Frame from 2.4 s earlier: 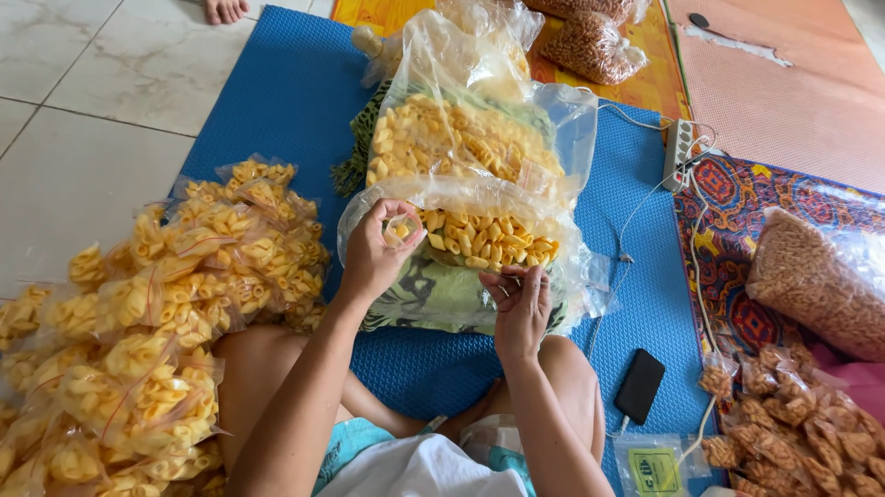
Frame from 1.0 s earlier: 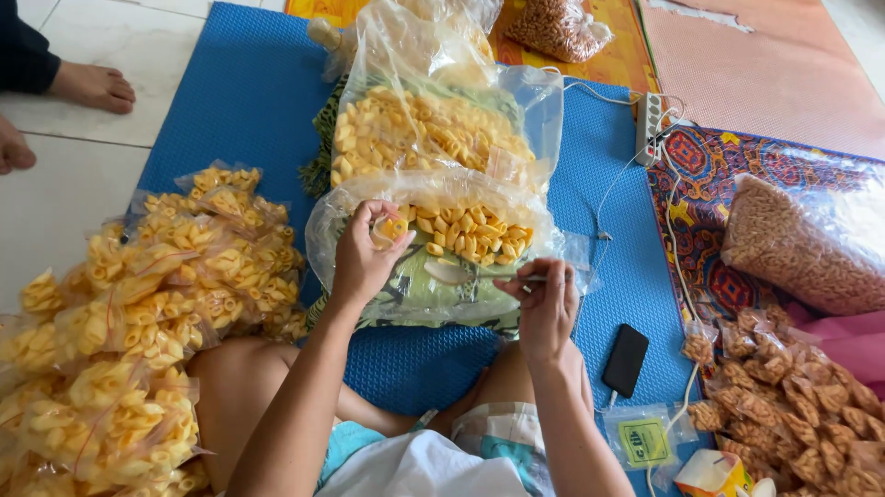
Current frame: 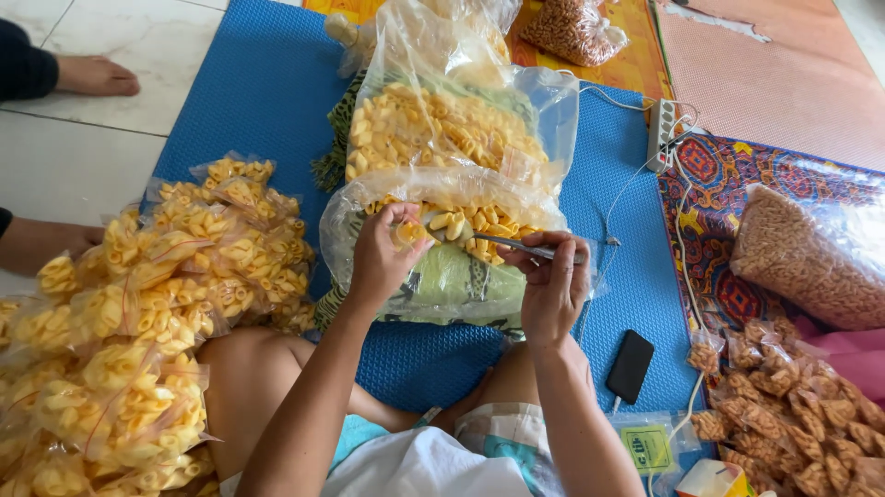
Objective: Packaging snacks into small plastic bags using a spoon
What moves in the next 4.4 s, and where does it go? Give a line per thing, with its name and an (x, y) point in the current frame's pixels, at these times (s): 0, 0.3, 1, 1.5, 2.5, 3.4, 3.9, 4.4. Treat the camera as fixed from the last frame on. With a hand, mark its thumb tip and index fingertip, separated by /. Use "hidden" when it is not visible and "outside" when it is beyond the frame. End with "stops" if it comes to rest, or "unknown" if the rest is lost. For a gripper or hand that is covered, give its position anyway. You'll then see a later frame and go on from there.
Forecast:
metal spoon: (503, 243) (447, 238) (475, 245) (458, 262) (467, 261) (438, 230) (484, 253) (508, 282)
small clear zip bag: (408, 232) (413, 232) (411, 232) (414, 246) (380, 255) (409, 242) (409, 244) (413, 258)
left hand: (428, 239)/(416, 209) (436, 239)/(422, 207) (443, 244)/(436, 202) (443, 273)/(448, 217) (412, 259)/(391, 238) (434, 252)/(416, 219) (429, 258)/(420, 215) (436, 287)/(439, 240)
right hand: (574, 246)/(553, 238) (478, 245)/(459, 237) (511, 275)/(501, 249) (501, 274)/(489, 255) (505, 256)/(495, 247) (453, 244)/(435, 220) (534, 280)/(520, 256) (589, 314)/(586, 291)

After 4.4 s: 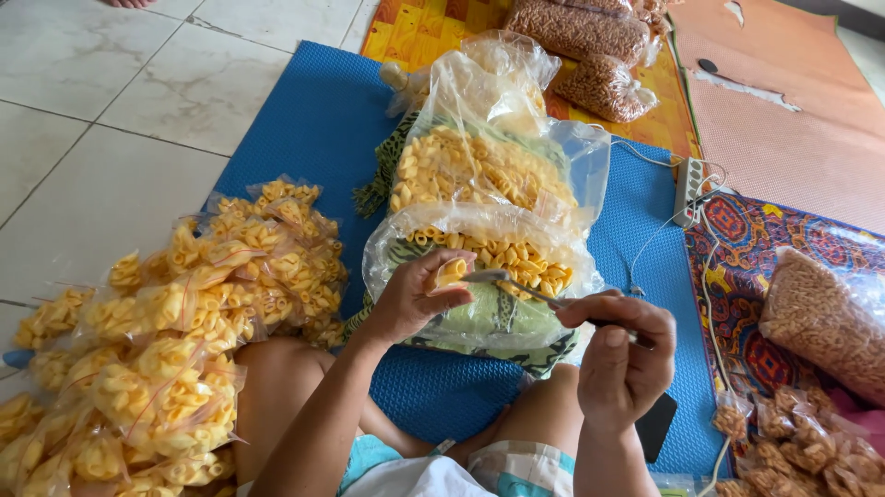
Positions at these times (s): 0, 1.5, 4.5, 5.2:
metal spoon: (542, 297) (471, 317) (702, 347) (540, 352)
small clear zip bag: (449, 273) (422, 243) hidden hidden
small clear zip bag: hidden hidden (697, 279) (539, 262)
left hand: (469, 301)/(474, 259) (403, 217)/(440, 186) (45, 390)/(69, 359) (514, 265)/(512, 250)
right hand: (617, 330)/(615, 309) (430, 272)/(440, 262) (742, 288)/(733, 286) (577, 283)/(565, 278)

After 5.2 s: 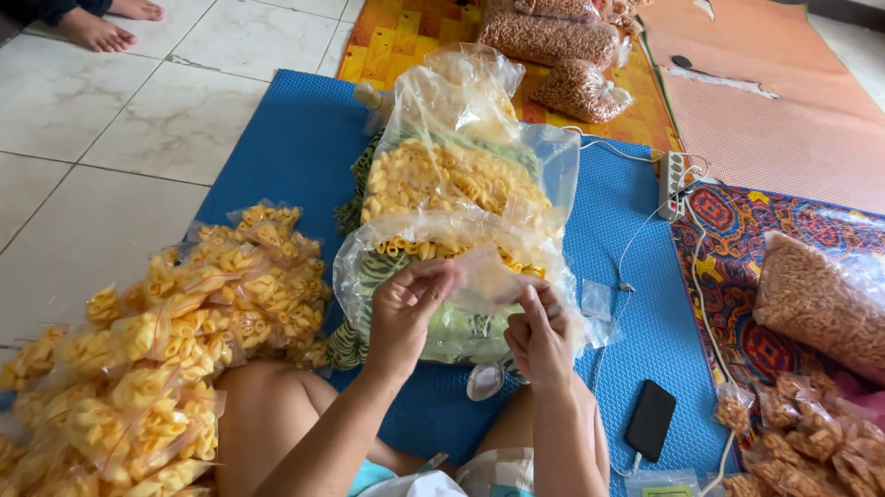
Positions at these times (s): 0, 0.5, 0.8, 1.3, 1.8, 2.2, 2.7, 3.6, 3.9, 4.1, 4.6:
metal spoon: (501, 367) hidden hidden hidden hidden hidden (531, 278) (502, 289) (508, 325) (497, 308) (519, 303)
small clear zip bag: (487, 276) (485, 256) (468, 201) (452, 225) (445, 275) (443, 288) (421, 287) (414, 274) (406, 274) (418, 285) (431, 286)
left hand: (455, 283)/(452, 267) (442, 266)/(435, 260) (421, 207)/(416, 202) (443, 235)/(421, 214) (449, 292)/(442, 261) (465, 315)/(456, 239) (448, 304)/(436, 279) (444, 288)/(435, 264) (437, 285)/(419, 248) (449, 294)/(434, 256) (454, 297)/(440, 263)
right hand: (533, 294)/(521, 289) (532, 257)/(517, 249) (534, 185)/(523, 181) (487, 217)/(473, 204) (468, 284)/(457, 285) (461, 306)/(464, 312) (542, 284)/(523, 271) (518, 314)/(505, 305) (565, 320)/(538, 336) (539, 305)/(512, 320) (589, 309)/(557, 314)

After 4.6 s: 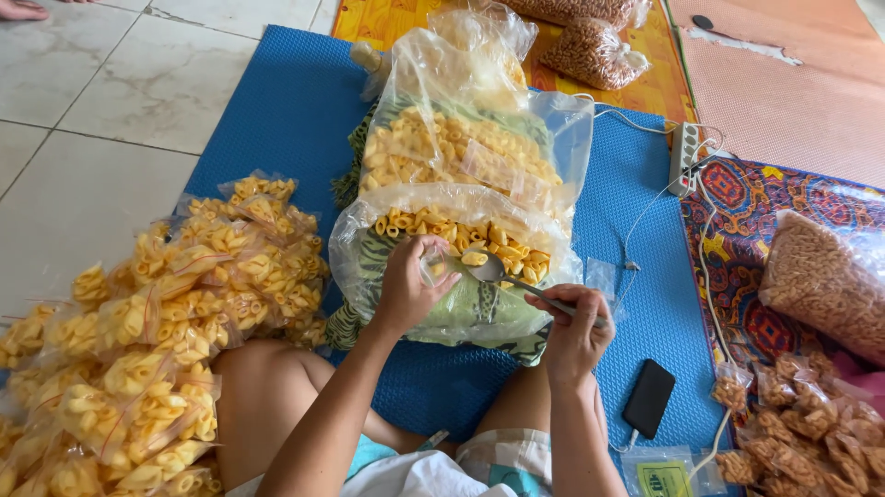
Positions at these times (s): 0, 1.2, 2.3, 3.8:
metal spoon: (526, 287) (473, 281) (471, 271) (480, 264)
small clear zip bag: (434, 268) (400, 261) (440, 264) (429, 270)
left hand: (458, 279)/(444, 243) (429, 265)/(409, 225) (453, 281)/(446, 221) (454, 280)/(448, 240)
right hand: (599, 295)/(565, 299) (497, 275)/(486, 276) (491, 265)/(484, 259) (514, 277)/(516, 259)

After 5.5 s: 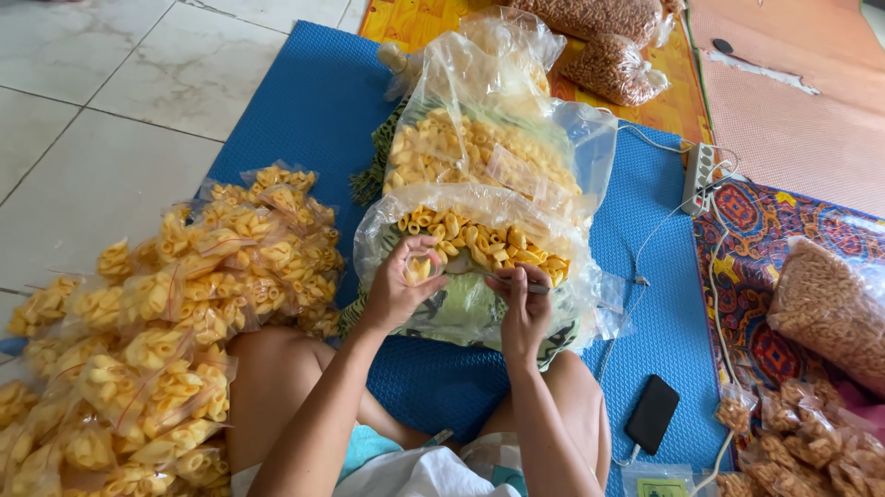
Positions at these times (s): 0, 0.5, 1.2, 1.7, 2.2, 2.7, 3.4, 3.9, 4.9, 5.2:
metal spoon: (495, 276) (537, 271) (503, 278) (516, 278) (564, 286) (541, 279) (521, 258) (524, 273) (518, 282) (561, 269)
small clear zip bag: (418, 268) (434, 262) (453, 260) (449, 267) (427, 263) (440, 268) (464, 258) (466, 261) (424, 260) (449, 258)
left hand: (452, 282)/(438, 243) (457, 273)/(446, 225) (480, 273)/(471, 233) (473, 274)/(473, 233) (453, 260)/(453, 229) (471, 282)/(459, 240) (484, 276)/(479, 218) (482, 267)/(483, 213) (442, 269)/(431, 211) (465, 272)/(461, 208)
right hand: (527, 271)/(519, 266) (582, 268)/(576, 260) (526, 292)/(523, 273) (546, 296)/(544, 279) (590, 286)/(588, 271) (580, 278)/(573, 269) (543, 274)/(539, 256) (552, 305)/(549, 280) (559, 280)/(554, 276) (602, 260)/(601, 245)

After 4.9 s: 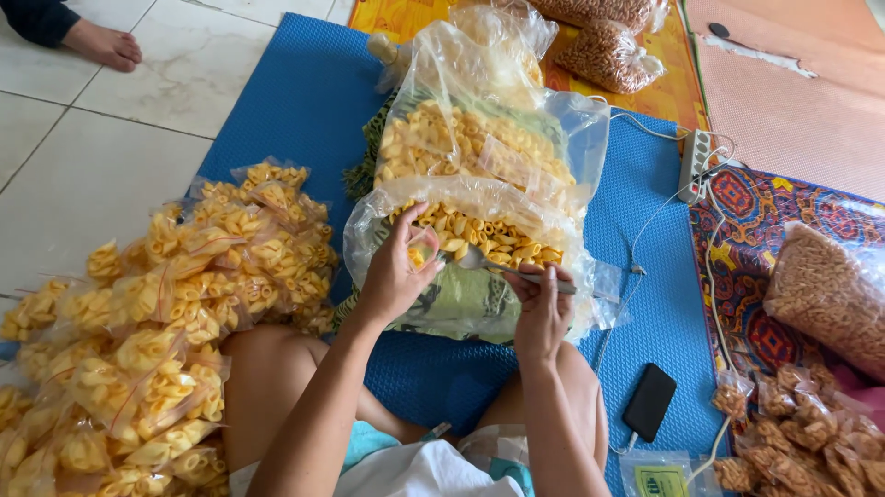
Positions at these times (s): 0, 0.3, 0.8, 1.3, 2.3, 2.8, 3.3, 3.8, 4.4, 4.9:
metal spoon: (514, 273) (557, 260) (494, 269) (489, 271) (518, 254) (507, 249) (494, 261) (530, 265) (504, 347) (528, 341)
small clear zip bag: (419, 253) (445, 251) (457, 252) (417, 251) (445, 244) (447, 250) (453, 257) (449, 266) (470, 265) (477, 276)
left hand: (438, 262)/(426, 203) (461, 264)/(455, 200) (477, 264)/(468, 202) (442, 263)/(417, 214) (464, 254)/(456, 220) (471, 264)/(462, 227) (478, 271)/(476, 235) (465, 267)/(460, 241) (464, 244)/(482, 233) (499, 270)/(493, 258)
right hand: (556, 271)/(551, 267) (597, 249)/(597, 235) (508, 287)/(500, 265) (529, 268)/(521, 267) (552, 240)/(547, 228) (513, 237)/(519, 218) (494, 255)/(500, 233) (542, 278)/(524, 257) (491, 277)/(487, 275) (489, 290)/(497, 265)

